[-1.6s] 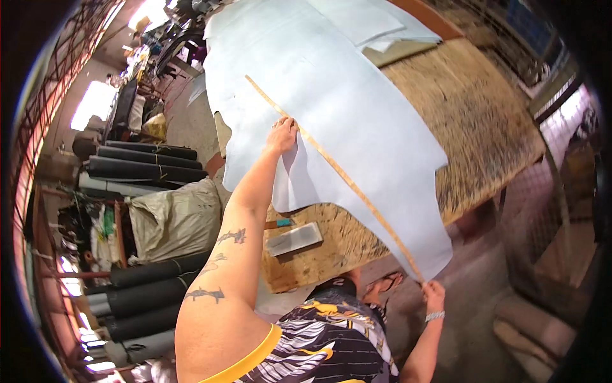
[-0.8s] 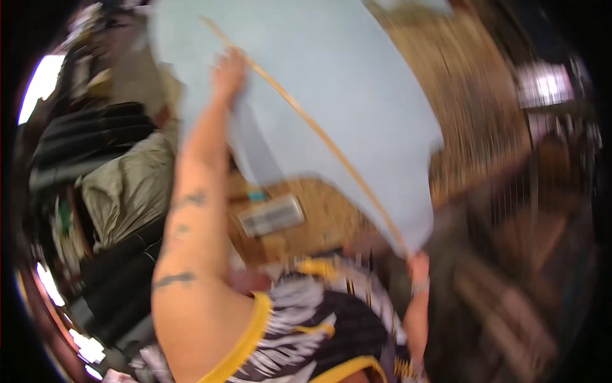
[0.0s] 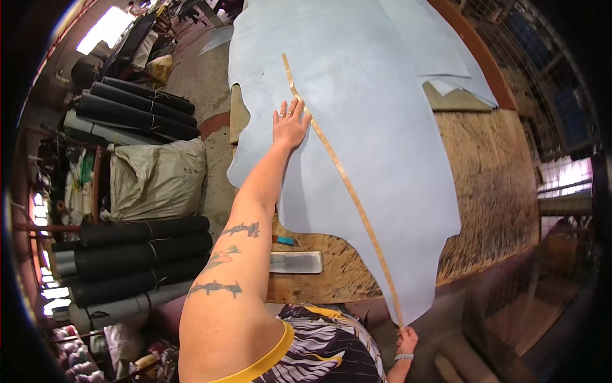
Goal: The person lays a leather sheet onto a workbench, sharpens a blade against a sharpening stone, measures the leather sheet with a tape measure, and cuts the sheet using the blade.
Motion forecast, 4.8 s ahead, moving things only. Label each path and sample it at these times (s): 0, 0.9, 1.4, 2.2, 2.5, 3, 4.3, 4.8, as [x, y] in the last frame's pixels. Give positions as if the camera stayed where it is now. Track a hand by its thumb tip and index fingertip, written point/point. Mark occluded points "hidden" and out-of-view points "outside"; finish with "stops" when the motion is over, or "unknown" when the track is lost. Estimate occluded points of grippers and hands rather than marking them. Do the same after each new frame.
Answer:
tan tape measure: [349, 187] [340, 170] [344, 165] [340, 192] [357, 222] [374, 247] [368, 239] [376, 250]
left hand: [309, 116]/[300, 100] [297, 87]/[291, 75] [308, 81]/[299, 70] [289, 76]/[288, 65] [312, 127]/[311, 123] [395, 313]/[393, 308] [394, 316]/[393, 318] [399, 314]/[399, 315]
right hand: [402, 328]/[402, 329] [405, 335]/[402, 336] [406, 335]/[404, 336] [397, 334]/[396, 340] [400, 333]/[398, 334] [398, 329]/[394, 331] [437, 326]/[434, 324] [426, 331]/[421, 329]

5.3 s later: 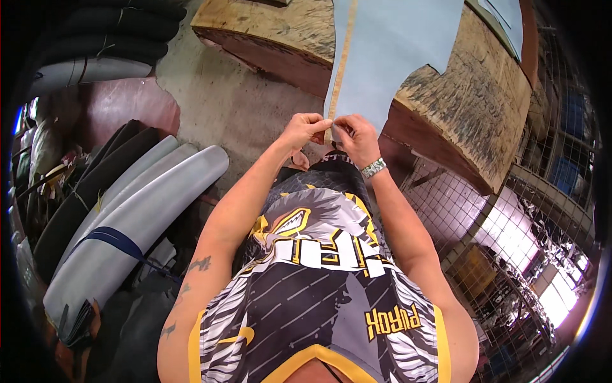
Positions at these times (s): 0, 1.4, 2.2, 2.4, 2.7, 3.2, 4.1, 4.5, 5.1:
tan tape measure: [347, 38] [354, 16] [359, 18] [360, 18] [367, 21] [362, 18] [342, 35] [349, 20] [303, 66]
small blue marker: [337, 124] outside outside outside outside outside [444, 111] [381, 167] hidden
left hand: [330, 119]/[329, 128] [328, 129]/[321, 138] [324, 140]/[319, 148] [323, 144]/[319, 153] [319, 148]/[316, 150] [321, 141]/[320, 143] [321, 128]/[321, 137] [322, 105]/[332, 114] [209, 192]/[205, 197]
right hand: [339, 127]/[339, 123] outside outside outside outside unknown

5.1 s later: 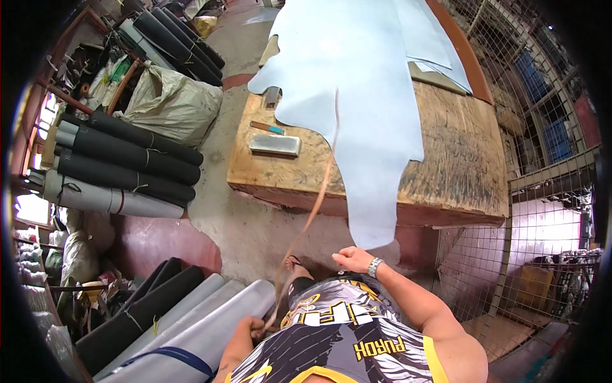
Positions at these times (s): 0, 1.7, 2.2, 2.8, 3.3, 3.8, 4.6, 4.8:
tan tape measure: [320, 196] [310, 6] [130, 124] [210, 7] stops
large pale blue leather sheet: [344, 48] [344, 48] [344, 48] [344, 48] [344, 48] [344, 48] [341, 33] [345, 37]
blade with teal wrap: [267, 127] [267, 127] [267, 127] [267, 127] [276, 132] [254, 132] [252, 131] [256, 51]
left hand: [272, 319]/[269, 324] [106, 46]/[110, 46] [167, 59]/[164, 64] [225, 59]/[219, 60] [259, 50]/[256, 51] [268, 41]/[270, 43] [261, 41]/[271, 34] [274, 34]/[285, 29]

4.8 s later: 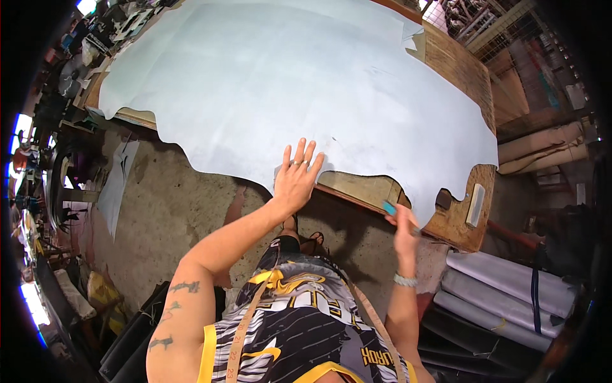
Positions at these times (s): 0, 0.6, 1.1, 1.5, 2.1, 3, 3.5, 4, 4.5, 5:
large pale blue leather sheet: [301, 86] [315, 121] [308, 118] [324, 112] [324, 112] [330, 107] [318, 104] [326, 91] [310, 89] [306, 88]
blade with teal wrap: [394, 212] [342, 188] [333, 184] [335, 183] [334, 180] [330, 181] [327, 177] [326, 165] [325, 164] [324, 157]
left hand: [307, 178]/[319, 156] [314, 186]/[313, 174] [312, 186]/[309, 183] [299, 168]/[298, 167] [314, 176]/[314, 168] [313, 174]/[313, 166] [311, 176]/[313, 169] [310, 168]/[310, 163] [310, 170]/[311, 159] [308, 169]/[310, 158]
right hand: [407, 209]/[398, 206] [341, 188]/[340, 183] [330, 185]/[331, 181] [332, 185]/[337, 187] [331, 184]/[329, 179] [324, 189]/[328, 180] [323, 183]/[325, 175] [321, 170]/[324, 162] [320, 171]/[323, 163] [321, 162]/[323, 155]

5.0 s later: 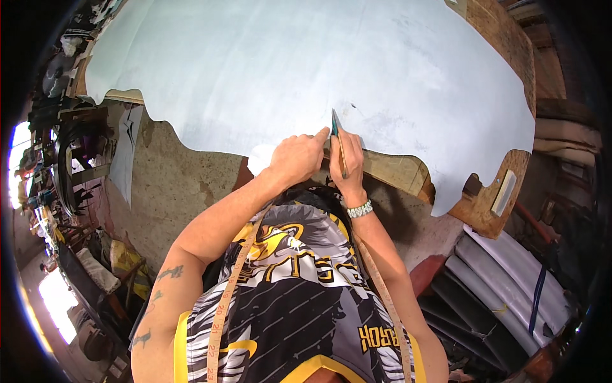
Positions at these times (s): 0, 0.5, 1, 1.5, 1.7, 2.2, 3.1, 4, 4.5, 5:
large pale blue leather sheet: [306, 62] [308, 48] [301, 43] [301, 44] [298, 43] [294, 44] outside outside outside outside
blade with teal wrap: [338, 139] [336, 102] [336, 113] [333, 113] [334, 115] [331, 106] [325, 44] [321, 33] [319, 32] [311, 32]
left hand: [319, 147]/[322, 131] [308, 136]/[313, 120] [305, 133]/[310, 119] [303, 136]/[310, 123] [303, 137]/[310, 123] [299, 136]/[308, 118] [223, 82]/[248, 58] [288, 40]/[312, 12] [296, 29]/[298, 21] [295, 18]/[322, 14]
right hand: [335, 139]/[338, 130] [332, 104]/[336, 96] [334, 113]/[337, 102] [330, 113]/[334, 102] [330, 115]/[332, 104] [328, 106]/[333, 96] [322, 42]/[327, 37] [320, 31]/[326, 26] [315, 31]/[324, 26] [309, 30]/[321, 22]

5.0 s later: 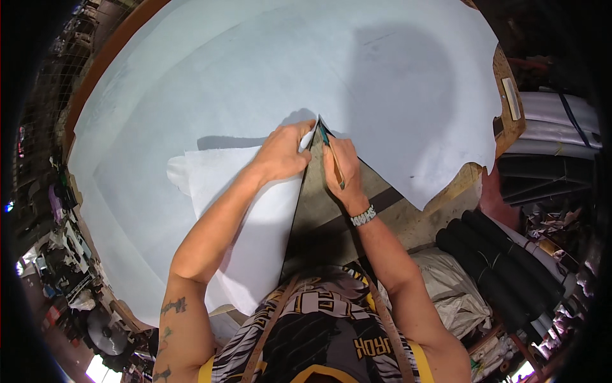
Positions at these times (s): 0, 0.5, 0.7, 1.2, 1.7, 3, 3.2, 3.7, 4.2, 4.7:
large pale blue leather sheet: [282, 96] [276, 91] [269, 88] [267, 80] [267, 77] [287, 82] [287, 88] stops
blade with teal wrap: [330, 150] [323, 125] [320, 113] [323, 95] [326, 77] [328, 70] [332, 68] [333, 71] [325, 77] [326, 76]
left hand: [304, 152]/[313, 121] [301, 152]/[312, 121] [294, 149]/[305, 114] [282, 140]/[296, 124] [274, 140]/[294, 117] [313, 113]/[301, 64] [324, 112]/[302, 65] [310, 95]/[308, 62] [307, 83]/[307, 72] [307, 81]/[310, 64]
right hand: [325, 149]/[326, 133] [318, 127]/[321, 115] [315, 114]/[318, 105] [320, 95]/[322, 89] [322, 78]/[326, 72] [323, 71]/[326, 64] [327, 70]/[328, 64] [331, 71]/[327, 68] [321, 80]/[325, 68] [322, 80]/[326, 68]

